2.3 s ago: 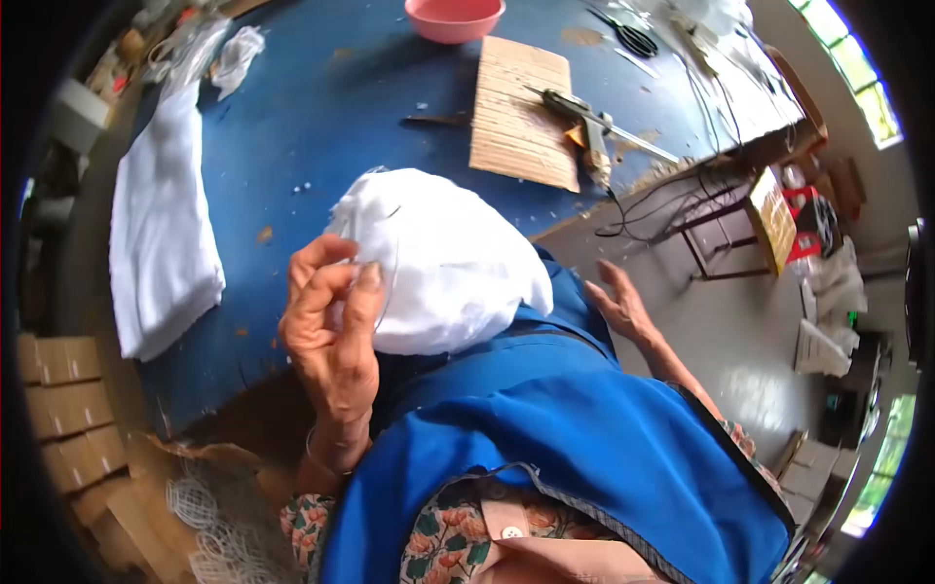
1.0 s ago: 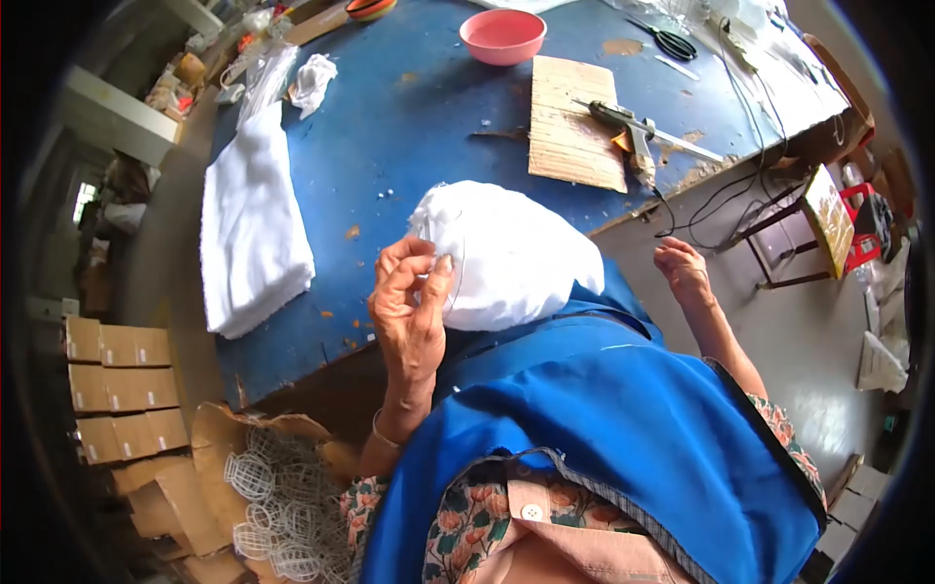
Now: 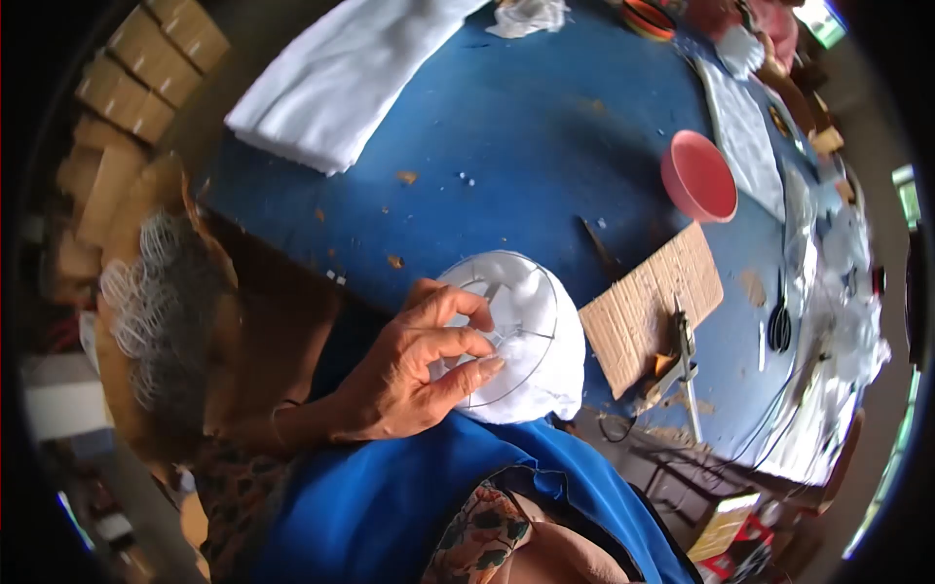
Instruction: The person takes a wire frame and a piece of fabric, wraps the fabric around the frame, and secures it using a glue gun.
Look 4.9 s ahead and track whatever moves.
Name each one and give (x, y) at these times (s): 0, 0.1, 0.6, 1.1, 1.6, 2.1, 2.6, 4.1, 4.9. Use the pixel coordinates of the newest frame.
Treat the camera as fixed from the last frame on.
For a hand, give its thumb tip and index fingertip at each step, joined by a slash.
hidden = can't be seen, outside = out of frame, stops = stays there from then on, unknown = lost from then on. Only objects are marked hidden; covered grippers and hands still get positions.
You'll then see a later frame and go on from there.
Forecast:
wire frame wrapped in white fabric: (514, 336) (498, 333) (446, 345) (407, 302) (397, 290) (398, 311) (435, 323) (466, 341) (490, 327)
left hand: (494, 374)/(485, 365) (484, 374)/(478, 360) (436, 374)/(430, 363) (405, 301)/(405, 292) (384, 293)/(390, 287) (389, 310)/(391, 305) (418, 346)/(409, 335) (449, 331)/(473, 312) (497, 301)/(497, 293)
right hand: (588, 347)/(589, 345) (566, 317)/(566, 314) (502, 270)/(499, 269) (526, 291)/(524, 291) (534, 327)/(531, 328) (543, 366)/(539, 368) (554, 427)/(548, 428) (493, 317)/(497, 306) (532, 309)/(554, 284)

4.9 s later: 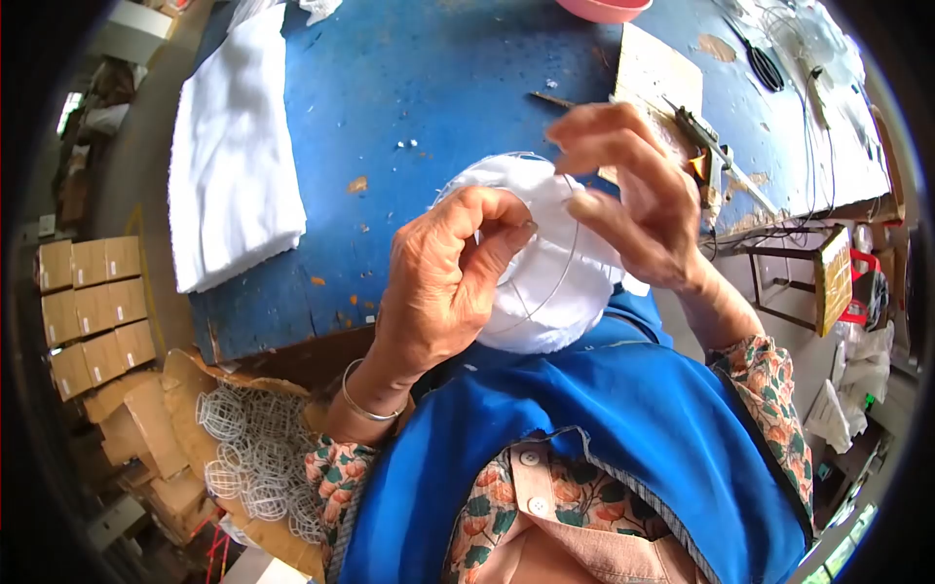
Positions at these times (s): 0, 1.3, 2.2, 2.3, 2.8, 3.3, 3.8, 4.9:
wire frame wrapped in white fabric: (538, 255) (513, 269) (557, 281) (560, 289) stops
dark glue gun with orange trigger: (706, 149) (706, 149) (706, 149) (705, 145) (702, 144) (769, 309) (715, 317) (754, 341)
left hand: (524, 227)/(518, 220) (522, 188)/(510, 190) (558, 228)/(533, 226) (566, 239)/(547, 234) (570, 246)/(549, 238) stops
right hand: (564, 211)/(563, 170) (570, 250)/(543, 206) (721, 172)/(733, 175) (710, 177)/(722, 190) (695, 183)/(711, 163) (776, 376)/(749, 277) (712, 389)/(718, 337) (763, 405)/(750, 320)

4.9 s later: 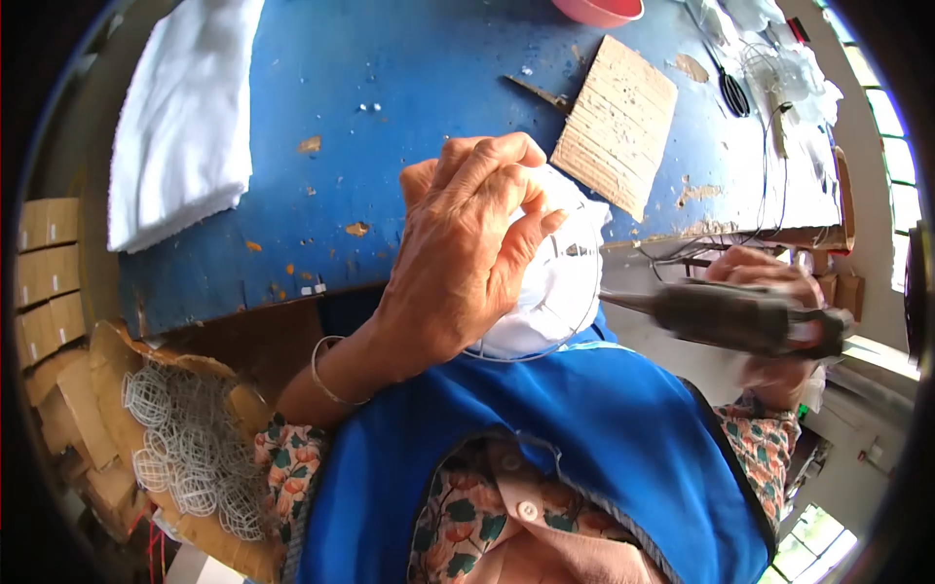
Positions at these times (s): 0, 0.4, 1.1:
wire frame wrapped in white fabric: (538, 266) (548, 258) (547, 238)
dark glue gun with orange trigger: (738, 318) (668, 125) (685, 127)
left hand: (558, 214)/(536, 203) (556, 243)/(546, 229) (550, 222)/(538, 206)
right hand: (740, 384)/(728, 302) (673, 131)/(664, 154) (588, 231)/(601, 209)

